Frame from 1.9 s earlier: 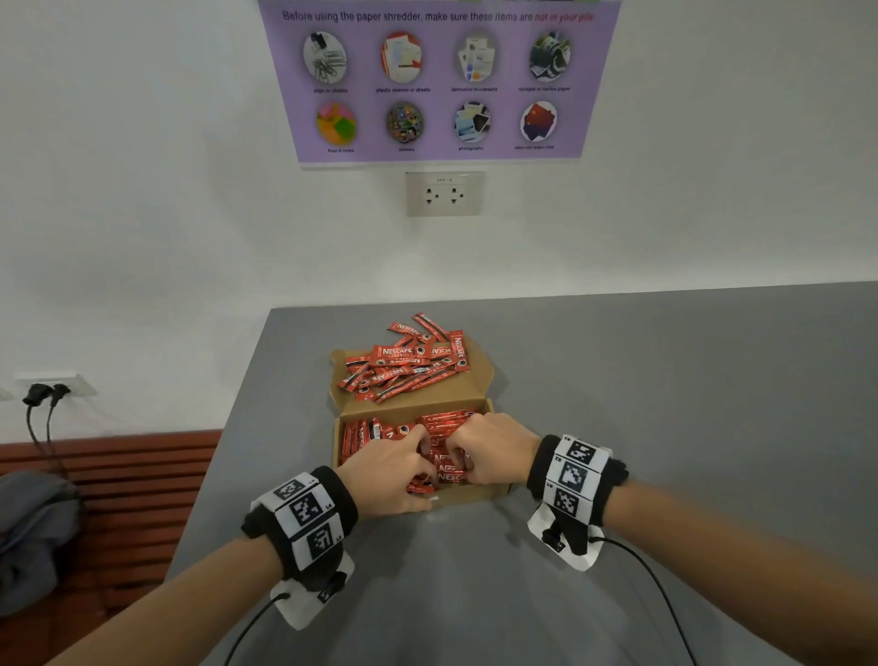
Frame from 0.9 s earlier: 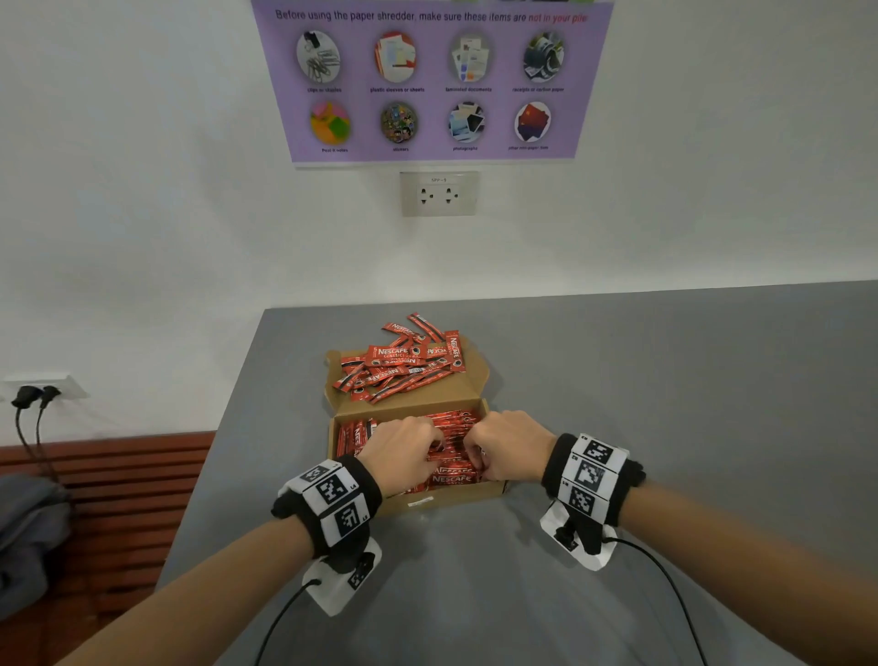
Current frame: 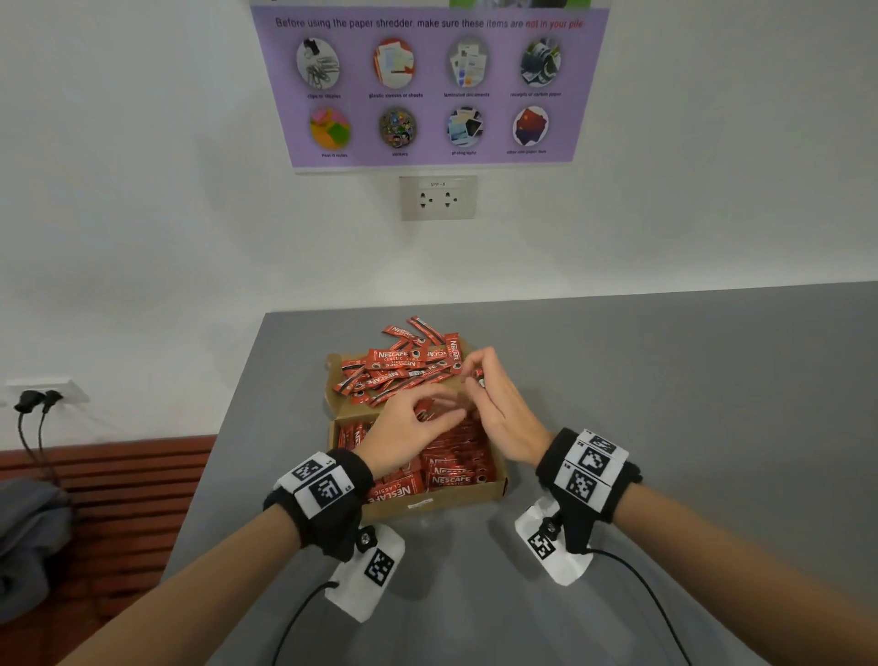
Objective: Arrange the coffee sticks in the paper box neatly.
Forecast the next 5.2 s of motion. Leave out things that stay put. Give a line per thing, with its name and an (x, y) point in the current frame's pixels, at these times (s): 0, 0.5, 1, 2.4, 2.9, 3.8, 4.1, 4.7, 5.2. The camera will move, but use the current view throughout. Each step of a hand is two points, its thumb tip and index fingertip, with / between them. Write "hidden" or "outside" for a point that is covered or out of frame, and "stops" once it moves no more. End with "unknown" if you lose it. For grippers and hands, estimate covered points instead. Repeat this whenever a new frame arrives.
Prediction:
red Nescafe coffee stick: (450, 401) (455, 417) (453, 416) (447, 472) (453, 474) hidden hidden hidden hidden
red Nescafe coffee stick: hidden hidden hidden hidden hidden (442, 416) (452, 421) (461, 427) (459, 476)
left hand: (465, 412)/(469, 392) (444, 419)/(445, 411) (441, 426)/(441, 407) (436, 470)/(435, 471) (440, 476)/(430, 477) (440, 428)/(445, 417) (445, 422)/(450, 424) (446, 480)/(447, 478) (445, 475)/(430, 476)
right hand: (469, 376)/(464, 381) (475, 411)/(468, 401) (460, 420)/(456, 419) (473, 469)/(470, 469) (471, 472)/(472, 465) (466, 406)/(471, 412) (464, 412)/(465, 409) (469, 438)/(471, 433) (477, 474)/(475, 472)

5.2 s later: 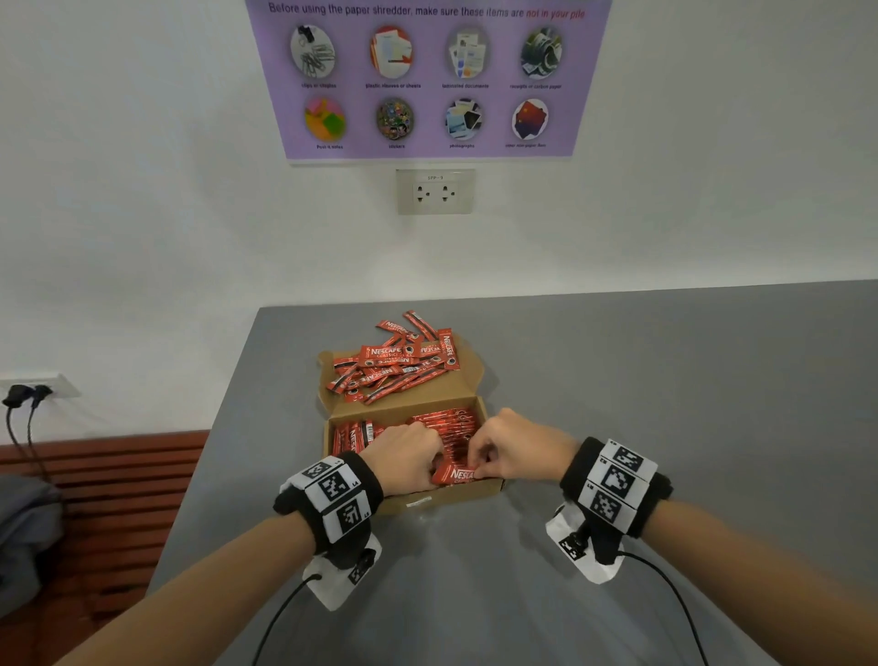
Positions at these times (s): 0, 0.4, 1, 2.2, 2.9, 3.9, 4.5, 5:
small bunch of red coffee sticks: hidden hidden hidden (427, 385) (448, 392) (449, 443) (447, 466) (443, 474)
left hand: (441, 473)/(426, 474) (446, 461)/(436, 468) (447, 477)/(445, 471) (436, 378)/(425, 372) (442, 373)/(473, 403) (461, 453)/(468, 439) (444, 480)/(428, 467) (435, 477)/(428, 472)
right hand: (474, 473)/(471, 470) (468, 466)/(468, 476) (479, 470)/(475, 473) (436, 412)/(442, 413) (437, 409)/(454, 386) (457, 455)/(460, 444) (457, 473)/(461, 460) (456, 481)/(455, 468)

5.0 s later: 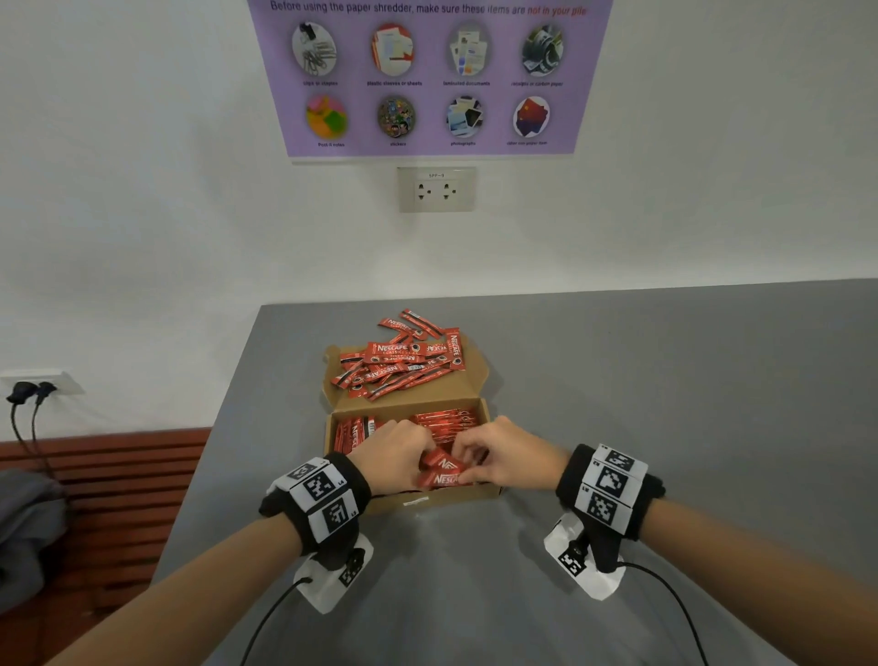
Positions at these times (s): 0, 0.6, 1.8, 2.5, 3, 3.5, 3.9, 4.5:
small bunch of red coffee sticks: (443, 471) (443, 478) (461, 483) hidden hidden hidden hidden hidden
left hand: (435, 473)/(428, 468) (435, 475)/(441, 465) (442, 488)/(443, 494) stops
right hand: (456, 478)/(455, 465) (459, 481)/(460, 475) (482, 480)/(482, 478) (484, 485)/(480, 488) (483, 486)/(479, 487) (481, 488)/(475, 489) (481, 483)/(480, 477) (479, 483)/(477, 485)

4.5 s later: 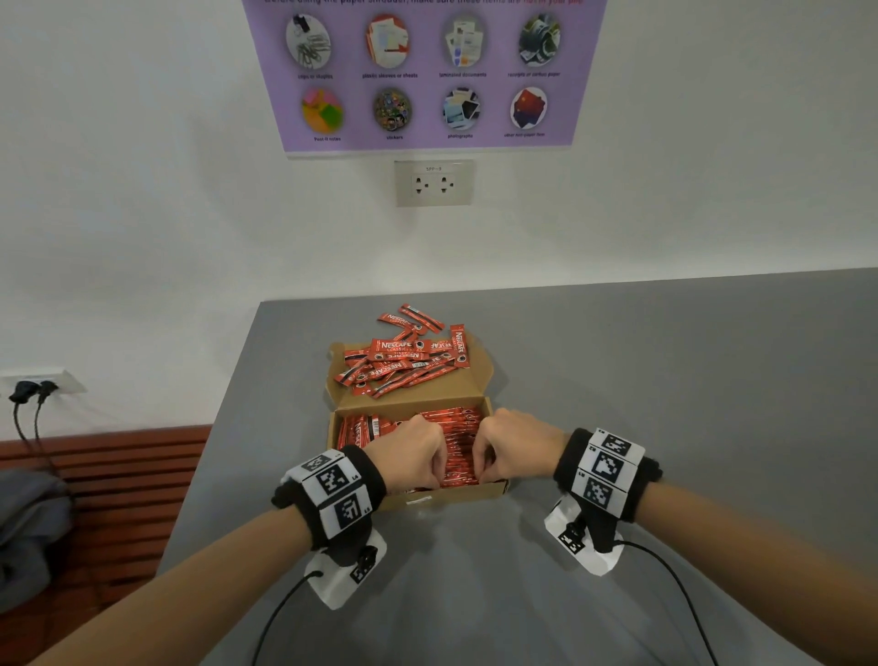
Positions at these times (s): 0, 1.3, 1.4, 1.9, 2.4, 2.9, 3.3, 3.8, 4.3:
left hand: (441, 480)/(443, 481) (404, 486)/(401, 459) (406, 488)/(401, 455) (405, 481)/(398, 457) (399, 490)/(412, 444) (406, 498)/(414, 444) (408, 490)/(416, 450) (401, 491)/(396, 476) (404, 489)/(402, 470)
right hand: (479, 476)/(477, 478) (432, 479)/(429, 467) (433, 480)/(430, 466) (436, 477)/(432, 470) stops

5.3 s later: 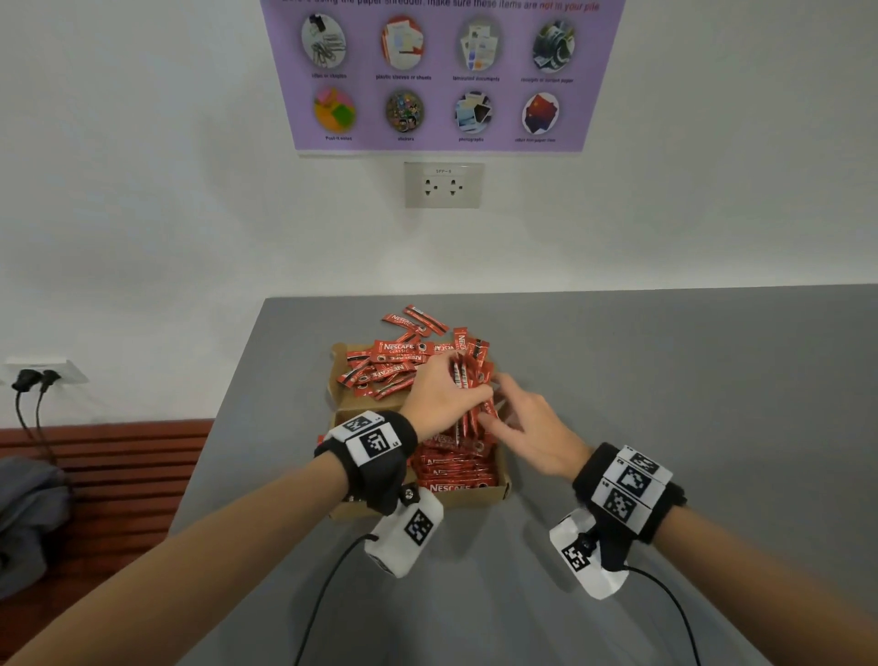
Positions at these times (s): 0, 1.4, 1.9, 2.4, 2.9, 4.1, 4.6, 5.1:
large bunch of red coffee sticks: (468, 391) (428, 378) (407, 363) (397, 365) (383, 362) (318, 434) (317, 428) (326, 387)
handful of red coffee sticks: hidden hidden (370, 455) (370, 455) (370, 455) (370, 455) (370, 455) (346, 463)
left hand: (490, 387)/(486, 374) (441, 353)/(442, 328) (424, 340)/(413, 325) (407, 336)/(407, 331) (412, 321)/(390, 329) (321, 448)/(317, 435) (324, 449)/(317, 448) (343, 399)/(336, 393)
right hand: (475, 409)/(474, 373) (435, 399)/(425, 378) (467, 353)/(469, 344) (422, 395)/(420, 391) (465, 359)/(466, 348) (412, 438)/(406, 427) (409, 443)/(400, 425) (380, 472)/(332, 459)

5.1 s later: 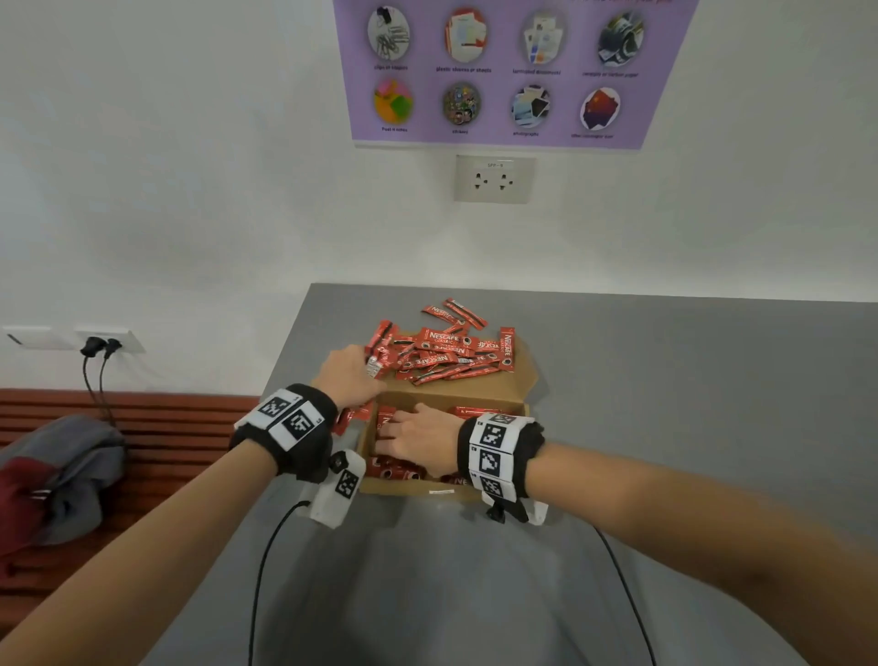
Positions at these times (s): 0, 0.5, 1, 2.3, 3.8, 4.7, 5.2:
large bunch of red coffee sticks: (369, 371) (378, 381) (375, 362) (424, 432) (393, 359) (371, 384) (373, 372)
handful of red coffee sticks: (394, 442) (392, 435) (423, 354) (475, 434) (514, 373) (406, 390) (470, 357)
left hand: (384, 384)/(378, 378) (384, 398)/(375, 392) (380, 376)/(380, 372) (420, 450)/(415, 426) (392, 372)/(382, 371) (378, 403)/(367, 396) (374, 385)/(368, 387)
right hand: (416, 457)/(370, 441) (408, 445)/(386, 436) (427, 375)/(433, 365) (465, 450)/(496, 440) (508, 389)/(506, 379) (432, 393)/(426, 394) (471, 387)/(479, 374)

